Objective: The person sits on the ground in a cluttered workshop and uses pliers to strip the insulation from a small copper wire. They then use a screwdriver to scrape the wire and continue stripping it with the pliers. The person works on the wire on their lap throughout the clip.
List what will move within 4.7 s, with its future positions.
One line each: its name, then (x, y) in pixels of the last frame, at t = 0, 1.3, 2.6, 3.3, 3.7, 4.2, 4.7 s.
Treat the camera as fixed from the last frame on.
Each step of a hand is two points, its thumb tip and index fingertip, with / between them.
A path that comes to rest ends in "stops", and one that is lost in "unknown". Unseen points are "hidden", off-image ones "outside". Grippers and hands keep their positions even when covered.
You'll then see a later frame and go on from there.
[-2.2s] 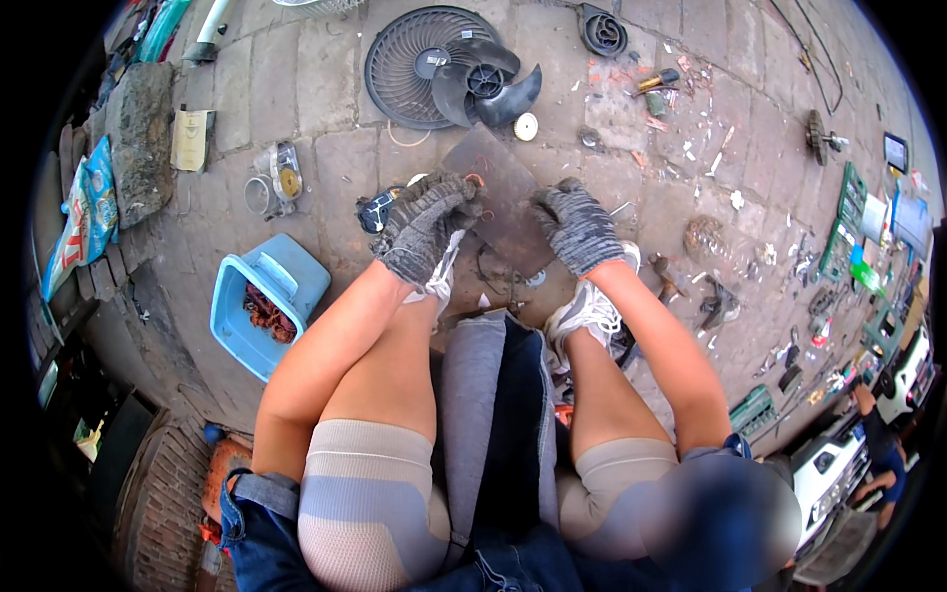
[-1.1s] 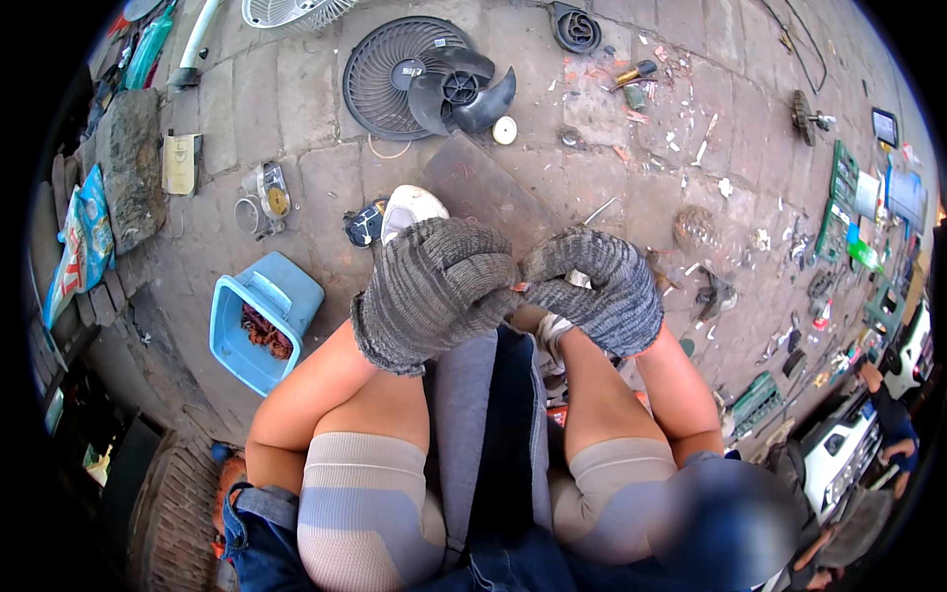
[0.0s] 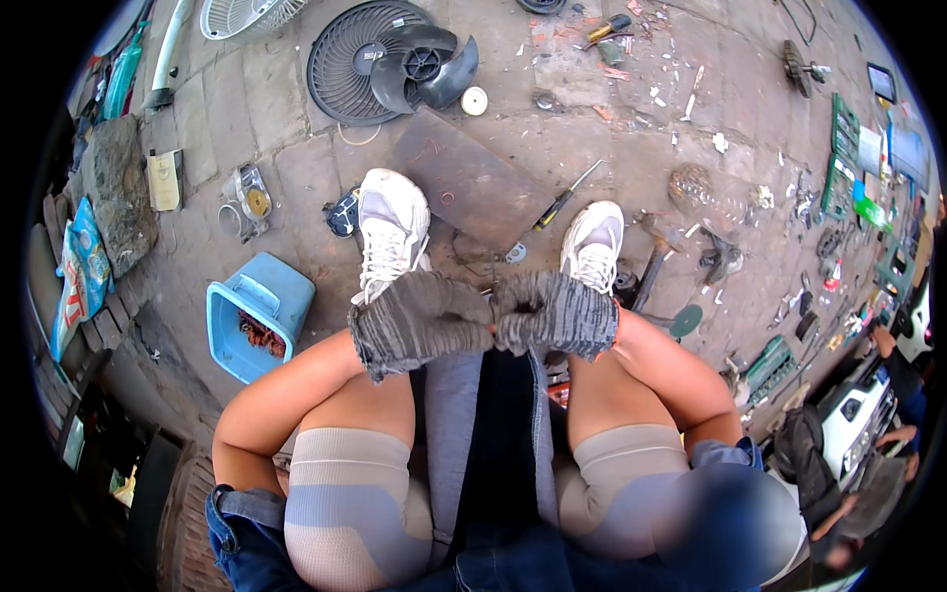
small copper wire coil: (493, 327) (491, 218) (456, 241) (509, 272) (520, 302) (505, 280) (510, 273)
screwdriver with black and yellow handle: (564, 198) (634, 157) (527, 260) (552, 250) (635, 181) (584, 242) (557, 252)
left hand: (481, 344)/(487, 323) (487, 244)/(484, 236) (472, 289)/(448, 248) (490, 304)/(499, 294) (505, 310)/(504, 299) (490, 310)/(494, 284) (495, 291)/(500, 280)
right hand: (497, 330)/(498, 335) (625, 181)/(639, 159) (549, 291)/(531, 251) (519, 298)/(517, 270) (587, 208)/(579, 197) (536, 314)/(531, 288) (524, 278)/(509, 274)

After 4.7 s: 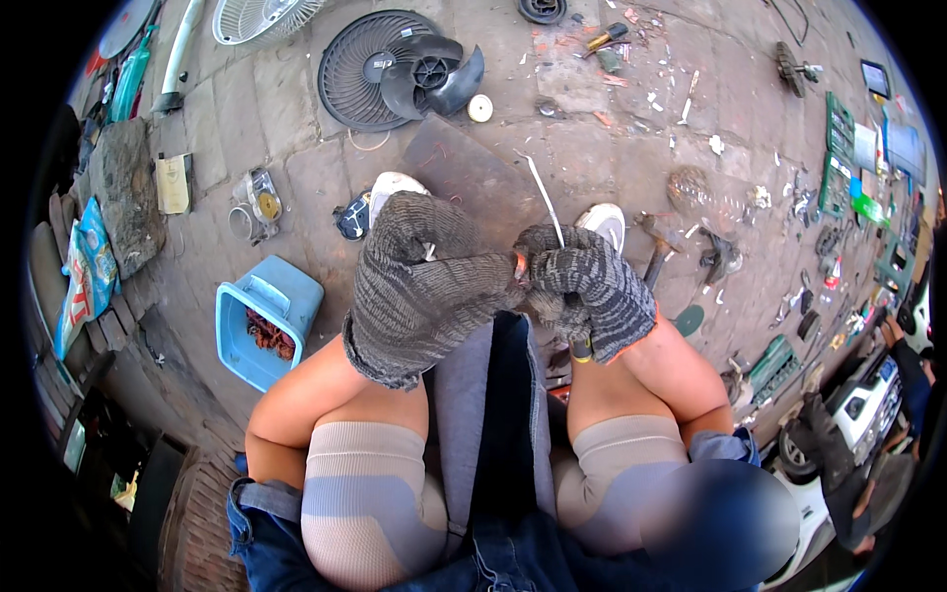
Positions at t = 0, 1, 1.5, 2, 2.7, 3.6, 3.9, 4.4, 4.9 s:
small copper wire coil: (521, 265) (465, 251) (463, 247) (414, 212) hidden (517, 413) (504, 386) (512, 375) (513, 359)
screwdriver with black and yellow handle: (562, 249) (577, 178) stops
green-handled needle-nose pliers: hidden hidden hidden (630, 359) (611, 354) (607, 395) (596, 377) (596, 375) (596, 363)
left hand: (507, 281)/(512, 269) (462, 269)/(455, 253) (460, 263)/(454, 251) (412, 228)/(402, 229) (509, 468)/(512, 481) (495, 435)/(495, 412) (473, 399)/(491, 370) (473, 376)/(487, 363) (486, 378)/(490, 347)
right hand: (533, 271)/(519, 268) (588, 383)/(600, 340) (599, 366)/(612, 330) (649, 334)/(656, 329) (604, 355)/(602, 357) (629, 422)/(633, 397) (623, 407)/(617, 379) (618, 406)/(619, 379) (611, 397)/(614, 365)

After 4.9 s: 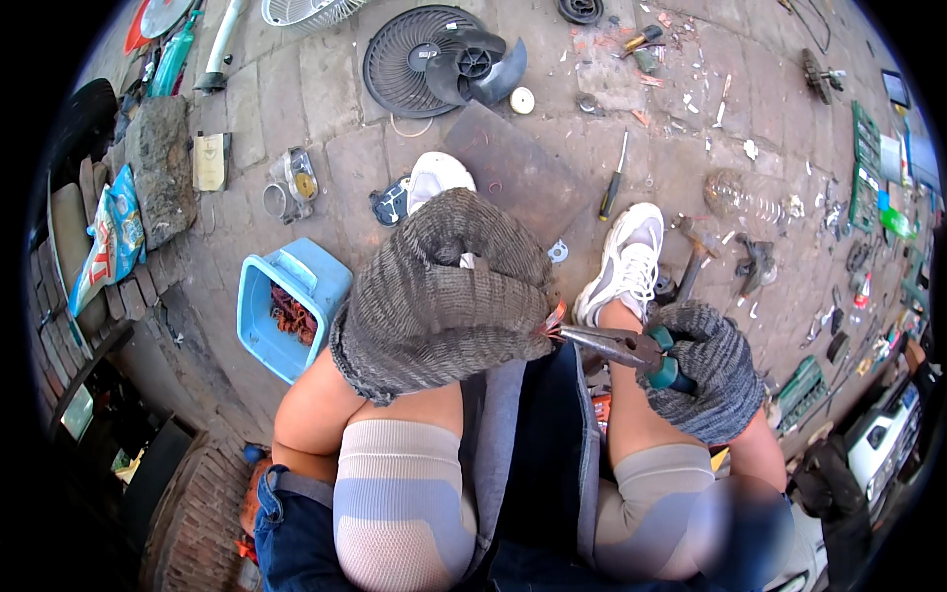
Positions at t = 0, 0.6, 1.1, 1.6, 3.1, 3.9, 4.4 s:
small copper wire coil: (555, 318) (526, 274) (538, 281) (531, 257) (506, 224) (518, 245) (518, 240)
green-handled needle-nose pliers: (636, 351) (629, 338) (608, 339) (630, 303) (596, 164) stops
left hand: (524, 341)/(531, 302) (521, 327)/(515, 282) (531, 324)/(526, 282) (523, 300)/(524, 260) (499, 254)/(497, 234) (510, 265)/(515, 255) (510, 275)/(510, 248)
right hand: (650, 390)/(654, 354) (613, 391)/(613, 335) (601, 382)/(606, 343) (607, 363)/(614, 328) (528, 252)/(517, 228) (549, 259)/(548, 237) (536, 258)/(541, 241)

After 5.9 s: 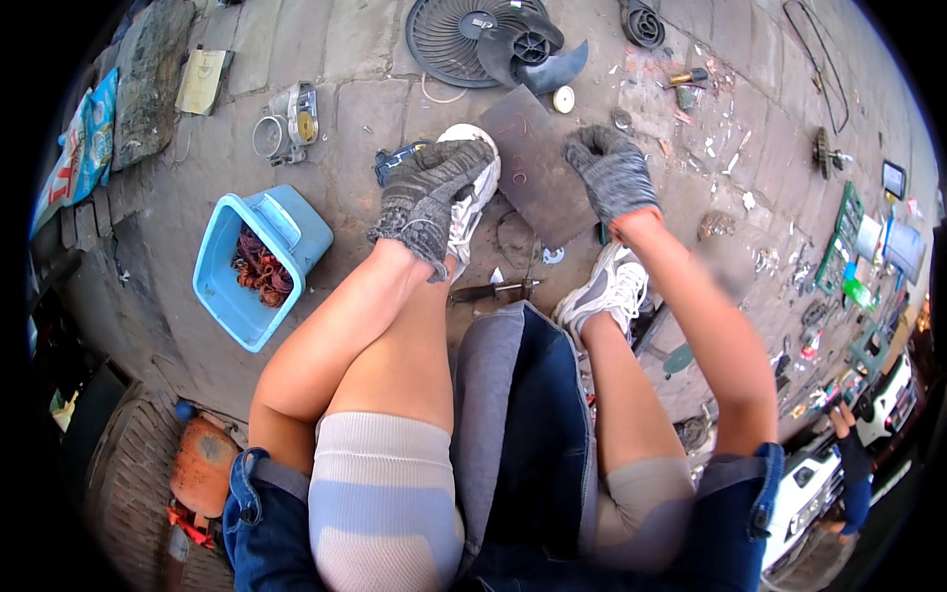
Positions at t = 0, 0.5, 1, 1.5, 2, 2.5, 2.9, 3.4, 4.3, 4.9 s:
left hand: (476, 162)/(480, 154) (470, 167)/(478, 153) (470, 168)/(475, 156) (546, 108)/(551, 107) (543, 106)/(549, 105) (510, 103)/(498, 94) (530, 106)/(517, 100) (514, 102)/(500, 88) (521, 98)/(511, 90) (504, 109)/(490, 96)
right hand: (564, 152)/(569, 147) (544, 138)/(551, 129) (547, 136)/(548, 121) (549, 135)/(553, 117) (562, 143)/(563, 125) (545, 138)/(544, 121) stops

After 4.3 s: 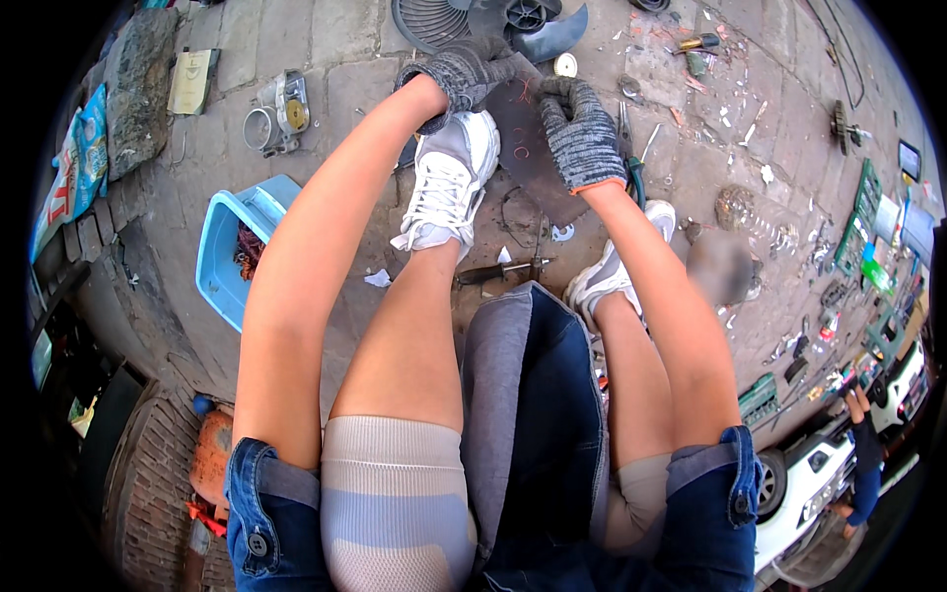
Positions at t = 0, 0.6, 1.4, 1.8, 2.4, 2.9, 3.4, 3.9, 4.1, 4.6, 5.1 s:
small copper wire coil: hidden hidden hidden hidden (501, 125) (512, 124) (523, 123) (526, 112) (526, 107) (502, 98) (493, 91)
left hand: (519, 67)/(509, 60) (502, 80)/(487, 68) (511, 79)/(493, 70) (496, 117)/(495, 118) (503, 138)/(501, 131) (509, 143)/(502, 135) (520, 149)/(519, 134) (533, 132)/(534, 119) (537, 121)/(544, 119) (504, 114)/(512, 111) (504, 103)/(512, 98)
right hand: (550, 104)/(551, 93) (552, 106)/(551, 93) (571, 122)/(570, 109) (548, 137)/(555, 127) (553, 133)/(555, 119) (567, 136)/(586, 114) (559, 149)/(568, 137) (565, 138)/(561, 130) (564, 114)/(556, 114) (556, 109)/(555, 84) (549, 124)/(552, 107)

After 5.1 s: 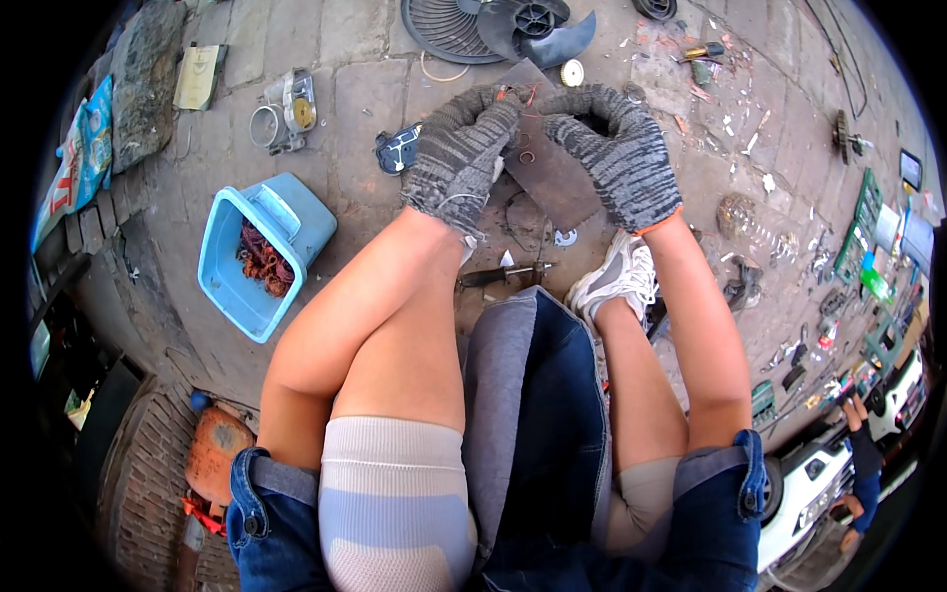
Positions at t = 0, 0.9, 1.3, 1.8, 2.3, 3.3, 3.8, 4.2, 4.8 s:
small copper wire coil: (502, 95) hidden hidden hidden hidden hidden hidden (549, 111) (548, 112)
left hand: (512, 107)/(520, 102) (496, 110)/(511, 106) (480, 111)/(481, 109) (479, 112)/(481, 115) (507, 86)/(512, 77) (476, 92)/(483, 86) (493, 103)/(501, 98) (542, 133)/(535, 112) (546, 129)/(545, 121)
right hand: (556, 129)/(559, 112) (561, 116)/(554, 103) (565, 107)/(564, 98) (552, 123)/(564, 109) (564, 124)/(565, 104) (535, 134)/(536, 127) (594, 121)/(604, 120) (570, 136)/(576, 126) (583, 133)/(578, 114)

